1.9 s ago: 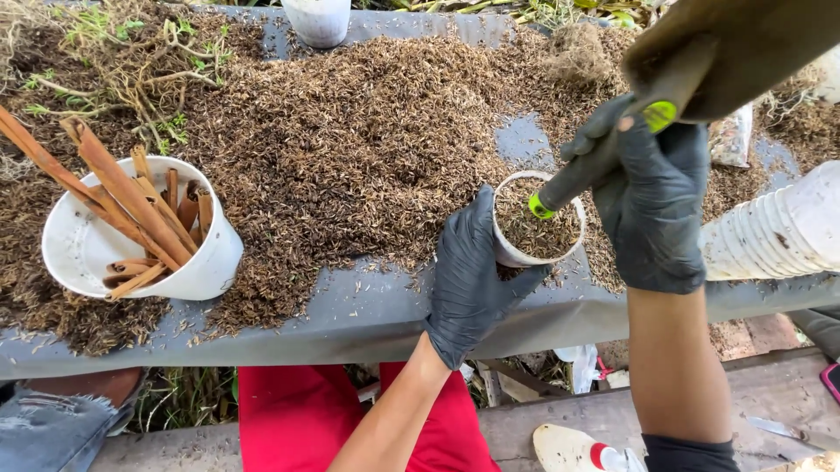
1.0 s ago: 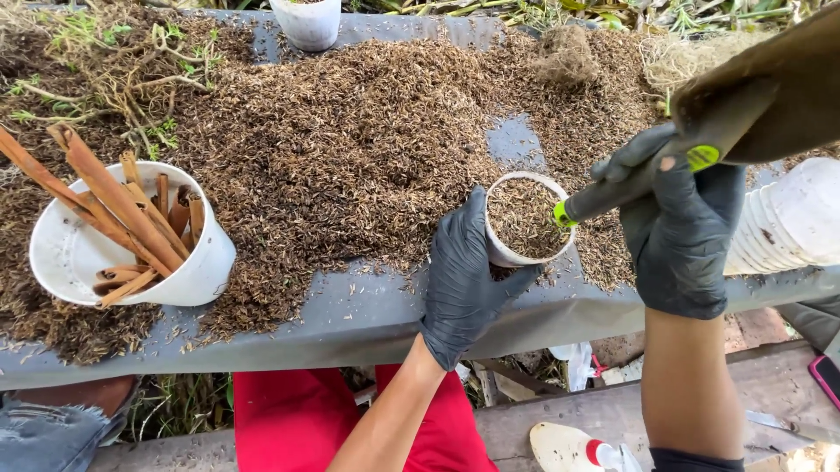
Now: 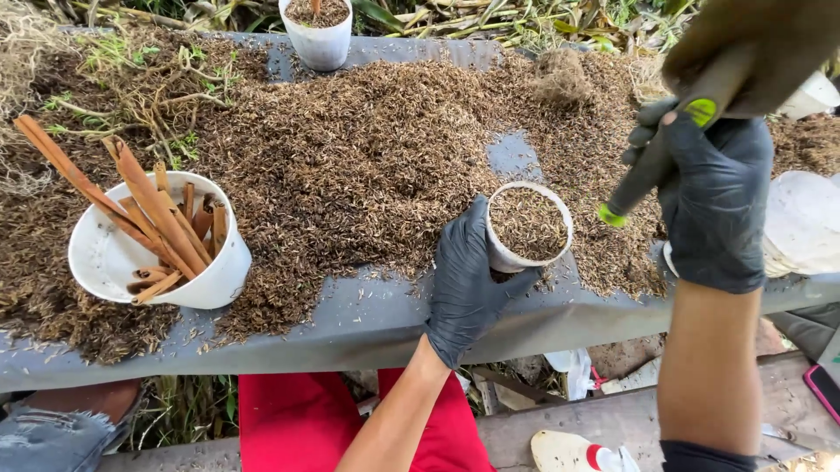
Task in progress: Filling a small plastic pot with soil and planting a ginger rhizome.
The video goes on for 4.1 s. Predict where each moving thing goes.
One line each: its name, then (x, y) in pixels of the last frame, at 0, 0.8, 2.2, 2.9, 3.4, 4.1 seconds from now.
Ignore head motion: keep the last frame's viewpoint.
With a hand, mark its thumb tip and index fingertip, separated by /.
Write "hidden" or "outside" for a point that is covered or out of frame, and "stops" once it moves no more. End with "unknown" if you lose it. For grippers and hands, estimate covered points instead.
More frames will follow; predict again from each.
garden trowel with grey and green handle: (713, 89) (593, 178) (601, 179) stops
thin cinnamon stick: (157, 287) (157, 287) (157, 287) hidden hidden (138, 342)
left hand: (538, 270)/(481, 199) (542, 270)/(476, 193) (474, 273)/(443, 225) (147, 273)/(117, 255) (162, 264)/(121, 239) outside
right hand: (668, 111)/(673, 113) (585, 183)/(609, 214) (560, 221)/(561, 220) (579, 252)/(581, 227) (576, 255)/(580, 230) (592, 251)/(598, 229)

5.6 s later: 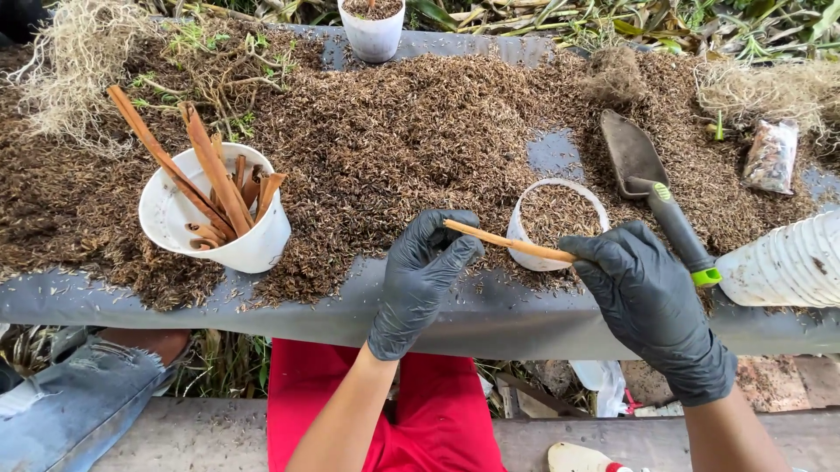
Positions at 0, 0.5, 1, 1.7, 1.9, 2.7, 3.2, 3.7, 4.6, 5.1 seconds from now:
thin cinnamon stick: (512, 244) (514, 256) (524, 267) (535, 271) (535, 277) (549, 281) (556, 241) (643, 233) (641, 180) (628, 195)
left hand: (474, 244)/(474, 220) (477, 256)/(471, 236) (488, 259)/(489, 255) (527, 267)/(523, 257) (534, 269)/(529, 265) (565, 275)/(548, 267) (561, 229)/(547, 232) (561, 236)/(555, 197) (570, 220)/(563, 210) (551, 216)/(542, 205)
right hand: (582, 261)/(568, 239) (595, 258)/(563, 239) (583, 280)/(568, 254) (559, 283)/(557, 256) (560, 282)/(544, 257) (584, 278)/(572, 257) (591, 245)/(580, 217) (622, 222)/(641, 216) (608, 198)/(607, 180) (627, 199)/(631, 185)

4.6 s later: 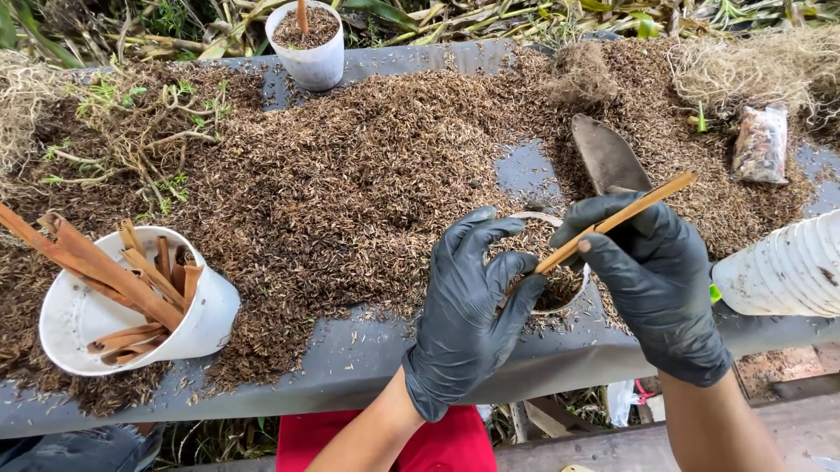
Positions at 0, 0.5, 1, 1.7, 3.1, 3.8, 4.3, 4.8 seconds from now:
thin cinnamon stick: (614, 220) (600, 240) (579, 247) (564, 259) (639, 253) (633, 251) (677, 245) (673, 246)
white plastic tub of cinnamon sticks: (136, 302) (136, 302) (136, 302) (136, 302) (175, 323) (170, 315) (132, 298) (128, 300)
left hand: (538, 274)/(530, 261) (516, 271)/(505, 259) (495, 273)/(492, 256) (484, 271)/(477, 249) (214, 373)/(178, 374) (204, 356)/(165, 363) (173, 348)/(78, 341) (438, 370)/(426, 315)
right hand: (579, 241)/(576, 220) (600, 245)/(603, 227) (577, 253)/(588, 234) (570, 259)/(580, 249) (684, 246)/(713, 244) (675, 241)/(691, 238) (736, 235)/(742, 232) (699, 234)/(705, 228)

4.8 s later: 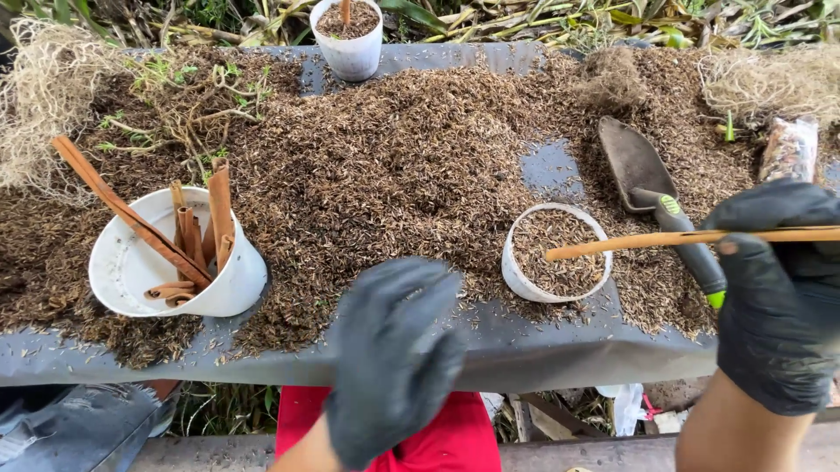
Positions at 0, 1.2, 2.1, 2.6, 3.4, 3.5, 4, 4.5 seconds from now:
thin cinnamon stick: (693, 237) (655, 205) (634, 197) (625, 198) (646, 203) (648, 206) (643, 213) (633, 214)
left hand: (461, 336)/(452, 284) (574, 238)/(574, 207) (568, 300)/(521, 212) (564, 298)/(540, 224) (579, 302)/(561, 240) (579, 303)/(559, 239) (571, 303)/(553, 238) (568, 300)/(549, 238)
right hand: (720, 225)/(726, 221) (611, 218)/(612, 204) (604, 212)/(604, 204) (597, 215)/(605, 203) (614, 212)/(613, 206) (616, 212)/(618, 207) (610, 216)/(602, 212) (599, 218)/(589, 217)

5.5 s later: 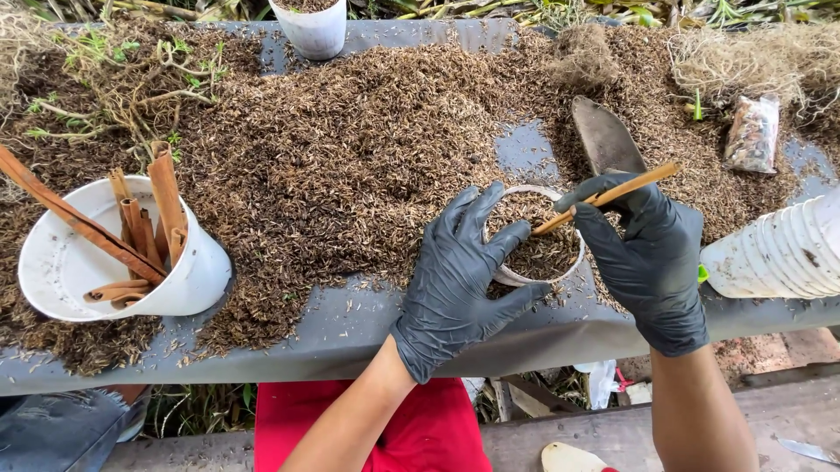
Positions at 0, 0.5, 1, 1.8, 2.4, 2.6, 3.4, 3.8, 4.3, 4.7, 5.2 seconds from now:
thin cinnamon stick: (605, 198) (599, 202) (590, 193) (579, 205) (577, 189) (577, 187) (592, 193) (577, 192) (575, 206) (562, 197) (579, 196)
right hand: (577, 204)/(576, 197) (572, 210)/(576, 203) (556, 212)/(567, 198) (546, 222)/(552, 209) (544, 218)/(564, 193) (551, 209)/(557, 202) (567, 210)/(562, 189) (542, 220)/(559, 198) (549, 222)/(552, 206) (535, 223)/(547, 213) (551, 215)/(554, 199)

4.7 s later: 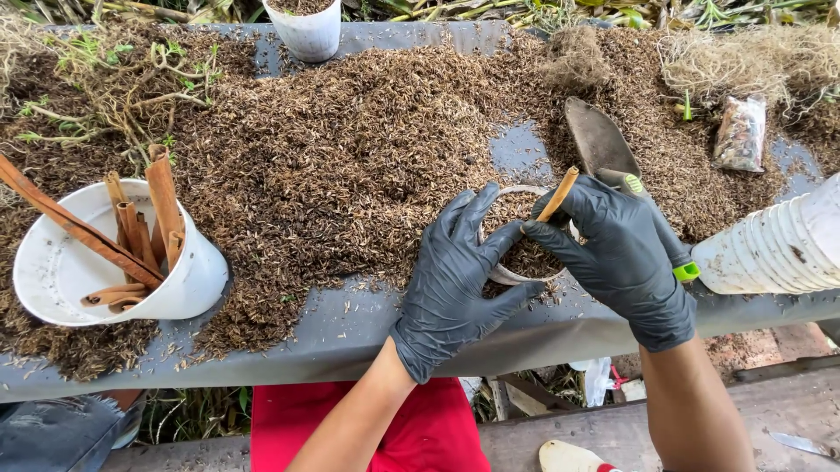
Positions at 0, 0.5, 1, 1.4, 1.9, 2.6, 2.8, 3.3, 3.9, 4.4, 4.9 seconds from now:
thin cinnamon stick: (556, 197) (573, 195) (561, 198) (562, 198) (566, 198) (555, 199) (553, 200) (554, 197) (565, 213) (552, 210) (563, 205)
right hand: (530, 223)/(542, 213) (545, 215)/(548, 199) (537, 221)/(539, 206) (532, 225)/(537, 212) (536, 225)/(543, 210) (527, 228)/(529, 214) (524, 229)/(534, 218) (528, 221)/(547, 214) (539, 224)/(537, 215) (531, 228)/(533, 194) (539, 217)/(539, 206)

